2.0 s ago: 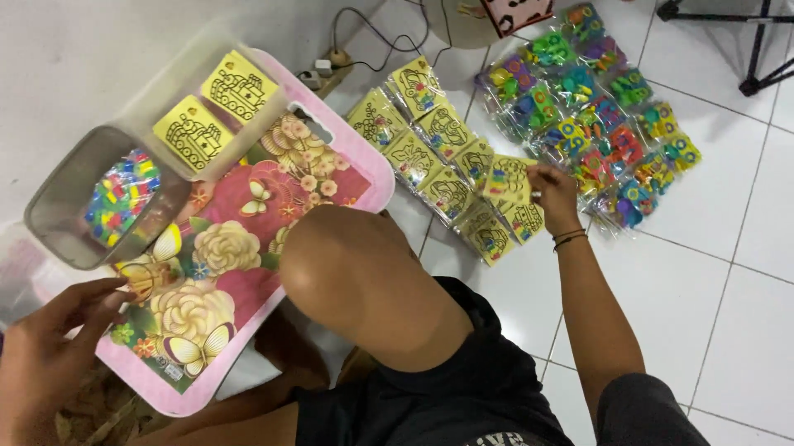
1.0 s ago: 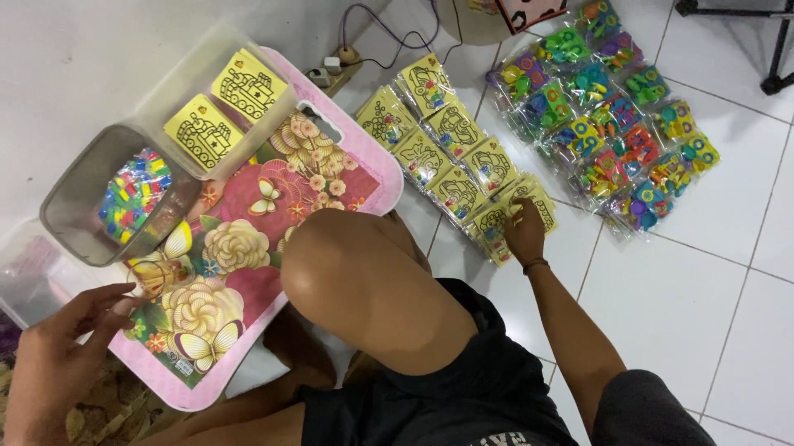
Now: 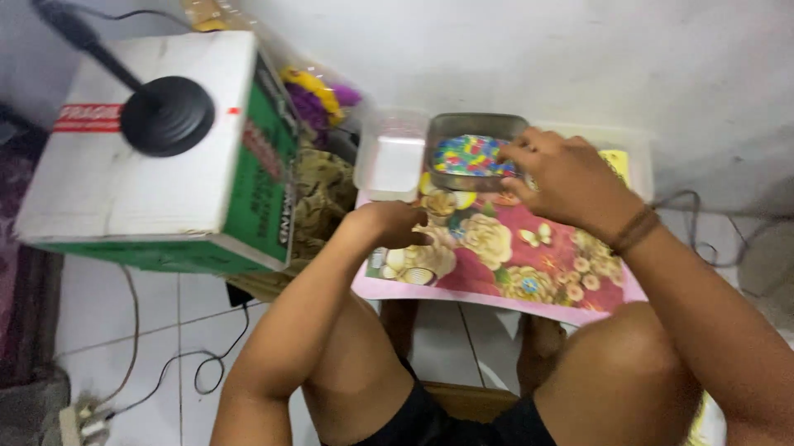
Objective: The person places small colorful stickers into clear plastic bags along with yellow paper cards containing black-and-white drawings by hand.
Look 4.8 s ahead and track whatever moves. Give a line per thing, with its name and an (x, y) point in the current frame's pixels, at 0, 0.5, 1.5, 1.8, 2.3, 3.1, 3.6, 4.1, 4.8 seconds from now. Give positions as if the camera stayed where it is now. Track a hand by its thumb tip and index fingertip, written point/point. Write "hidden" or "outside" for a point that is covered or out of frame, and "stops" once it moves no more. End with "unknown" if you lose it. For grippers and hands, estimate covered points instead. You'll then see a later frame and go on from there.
clear plastic bag: hidden hidden (413, 131) (482, 139) (510, 153) (517, 222) (516, 215) (522, 205) (515, 222)
left hand: (428, 241)/(422, 227) (421, 229)/(412, 214) (404, 175)/(405, 170) (464, 147)/(454, 176) (492, 159)/(487, 174) (511, 218)/(507, 213) (506, 223)/(498, 222) (500, 215)/(486, 210) (497, 220)/(507, 205)
right hand: (511, 184)/(509, 160) (407, 165)/(409, 156) (436, 146)/(435, 145) (500, 165)/(501, 175) (511, 188)/(512, 194) (534, 221)/(530, 214) (545, 203)/(544, 185) (560, 179)/(553, 194) (535, 206)/(534, 229)

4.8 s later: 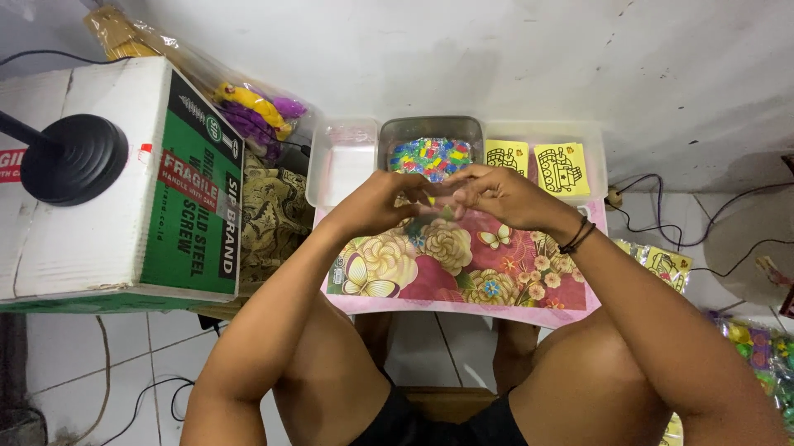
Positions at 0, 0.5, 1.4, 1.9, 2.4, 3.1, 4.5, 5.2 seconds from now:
clear plastic bag: (440, 213) (436, 199) (434, 197) (431, 193) (435, 197) (436, 194) (445, 213) (456, 207)
yellow card with tank drawing: (562, 168) (562, 168) (560, 166) (538, 162) (505, 156) (507, 152) (460, 185) (451, 207)
left hand: (424, 213)/(433, 197) (407, 208)/(403, 194) (401, 206)/(399, 193) (401, 206)/(399, 195) (405, 206)/(403, 197) (406, 208)/(406, 199) (428, 209)/(437, 205) (445, 204)/(453, 189)
right hand: (455, 196)/(460, 218) (495, 159)/(502, 174) (538, 184)/(539, 184) (588, 166)/(587, 144) (537, 150)/(505, 149) (524, 147)/(538, 113) (484, 174)/(494, 144) (474, 184)/(473, 172)

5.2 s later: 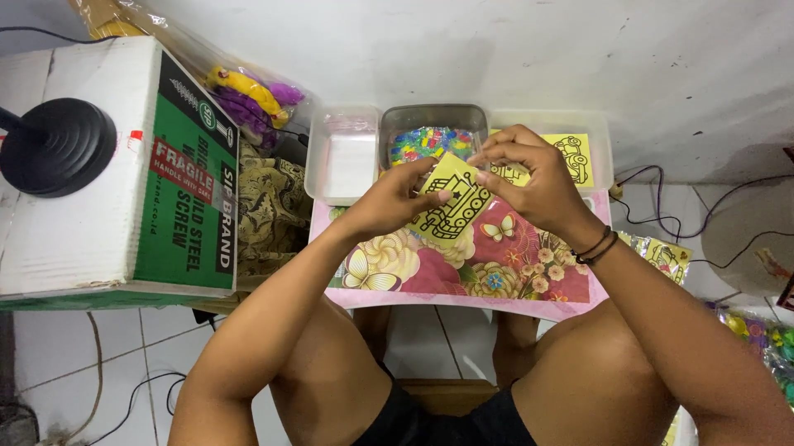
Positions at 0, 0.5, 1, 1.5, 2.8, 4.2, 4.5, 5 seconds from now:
clear plastic bag: (457, 198) (453, 202) (448, 173) (418, 165) (408, 167) (442, 174) (453, 171) (468, 168)
yellow card with tank drawing: (452, 198) (444, 206) (439, 174) (404, 168) (398, 171) (426, 180) (434, 175) (446, 172)
left hand: (445, 195)/(452, 179) (446, 192)/(449, 178) (414, 196)/(417, 167) (377, 180)/(384, 154) (369, 180)/(379, 154) (393, 195)/(403, 169) (397, 179)/(391, 131) (423, 189)/(426, 160)
right hand: (476, 174)/(474, 161) (473, 191)/(473, 184) (484, 161)/(487, 152) (485, 141)/(477, 143) (414, 217)/(407, 210) (502, 143)/(500, 136) (483, 189)/(504, 194) (476, 178)/(480, 164)

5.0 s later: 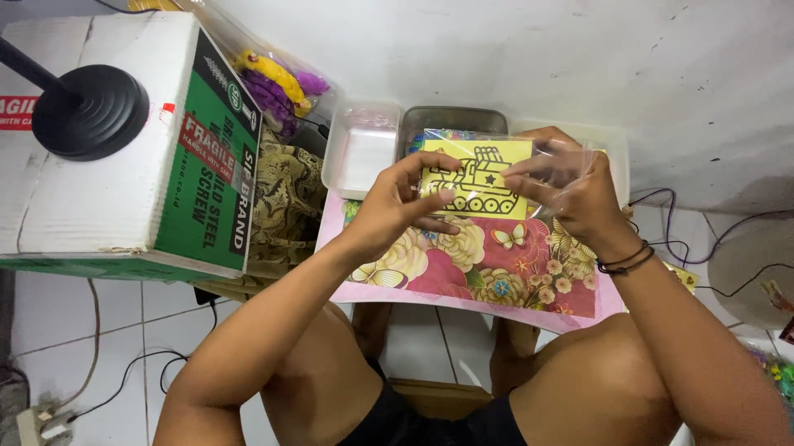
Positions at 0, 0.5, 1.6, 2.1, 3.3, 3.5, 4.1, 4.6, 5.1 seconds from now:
clear plastic bag: (499, 176) (494, 182) (481, 153) (481, 156) (399, 107) (400, 104) (416, 115) (435, 137) (474, 169)
yellow card with tank drawing: (475, 178) (473, 181) (459, 150) (458, 153) (379, 109) (381, 107) (397, 115) (414, 134) (453, 166)
small strip of colorful stickers: hidden hidden hidden hidden hidden hidden hidden (515, 146) (513, 166)
left hand: (451, 192)/(456, 164) (455, 204)/(456, 159) (442, 178)/(436, 132) (436, 173)/(437, 134) (369, 127)/(363, 90) (372, 125)/(365, 88) (385, 133)/(384, 94) (397, 154)/(398, 116) (434, 190)/(438, 146)
right hand: (505, 187)/(510, 174) (499, 212)/(498, 201) (581, 152)/(485, 177) (543, 190)/(486, 180) (444, 152)/(444, 128) (429, 157)/(428, 135) (457, 151)/(455, 137) (534, 149)/(525, 153) (533, 172)/(526, 175)

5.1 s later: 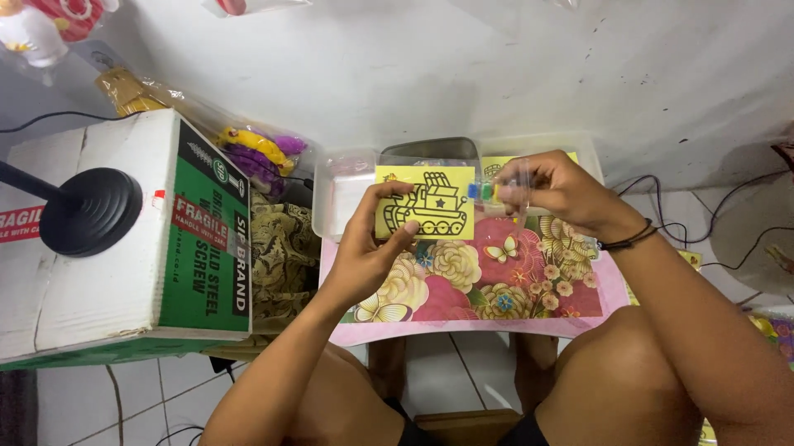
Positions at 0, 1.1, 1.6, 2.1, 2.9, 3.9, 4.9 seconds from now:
clear plastic bag: (447, 201) (458, 213) (462, 214) (421, 178) (456, 197) (436, 225) (445, 219)
yellow card with tank drawing: (426, 202) (438, 213) (442, 216) (407, 183) (467, 199) (437, 229) (448, 219)
small strip of colorful stickers: (483, 191) (449, 203) (434, 202) (392, 174) (457, 217) (428, 245) (444, 238)
left hand: (413, 227)/(409, 187) (424, 237)/(441, 207) (431, 239)/(448, 203) (401, 211)/(402, 165) (397, 208)/(402, 186) (398, 203)/(405, 190) (414, 204)/(411, 186)
right hand: (501, 192)/(497, 196) (465, 214)/(474, 211) (468, 206)/(479, 205) (515, 146)/(498, 159) (500, 175)/(499, 177) (470, 213)/(453, 175) (477, 192)/(469, 187)

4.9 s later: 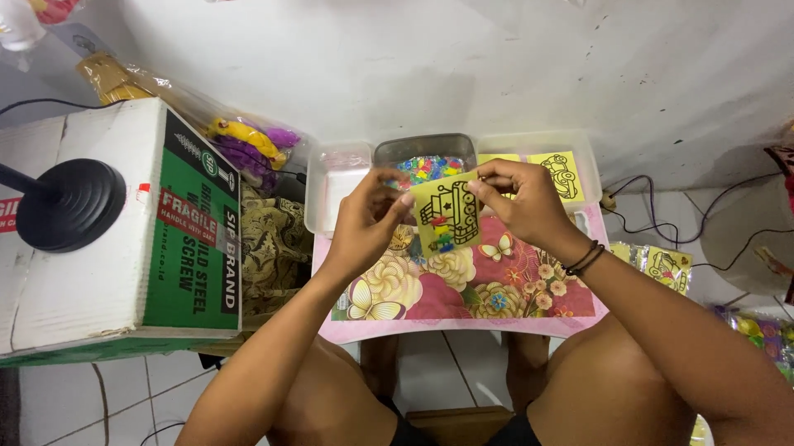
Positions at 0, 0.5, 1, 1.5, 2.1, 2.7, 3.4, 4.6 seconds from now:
clear plastic bag: (444, 213) (445, 209) (449, 205) (445, 208) (451, 215) (451, 211) (447, 202) (512, 172)
yellow card with tank drawing: (447, 213) (445, 209) (449, 205) (445, 208) (451, 215) (452, 211) (448, 202) (516, 173)
small strip of colorful stickers: (443, 233) (440, 230) (446, 224) (440, 228) (447, 234) (448, 232) (446, 221) (510, 195)
left hand: (412, 197)/(410, 179) (424, 211)/(416, 187) (435, 215)/(426, 187) (422, 209)/(417, 182) (429, 216)/(432, 191) (425, 208)/(414, 163) (412, 208)/(417, 187) (417, 201)/(417, 180)
right hand: (477, 186)/(468, 181) (470, 203)/(473, 171) (467, 198)/(469, 167) (473, 205)/(468, 165) (478, 203)/(467, 167) (481, 187)/(477, 157) (478, 185)/(474, 165) (546, 156)/(543, 144)

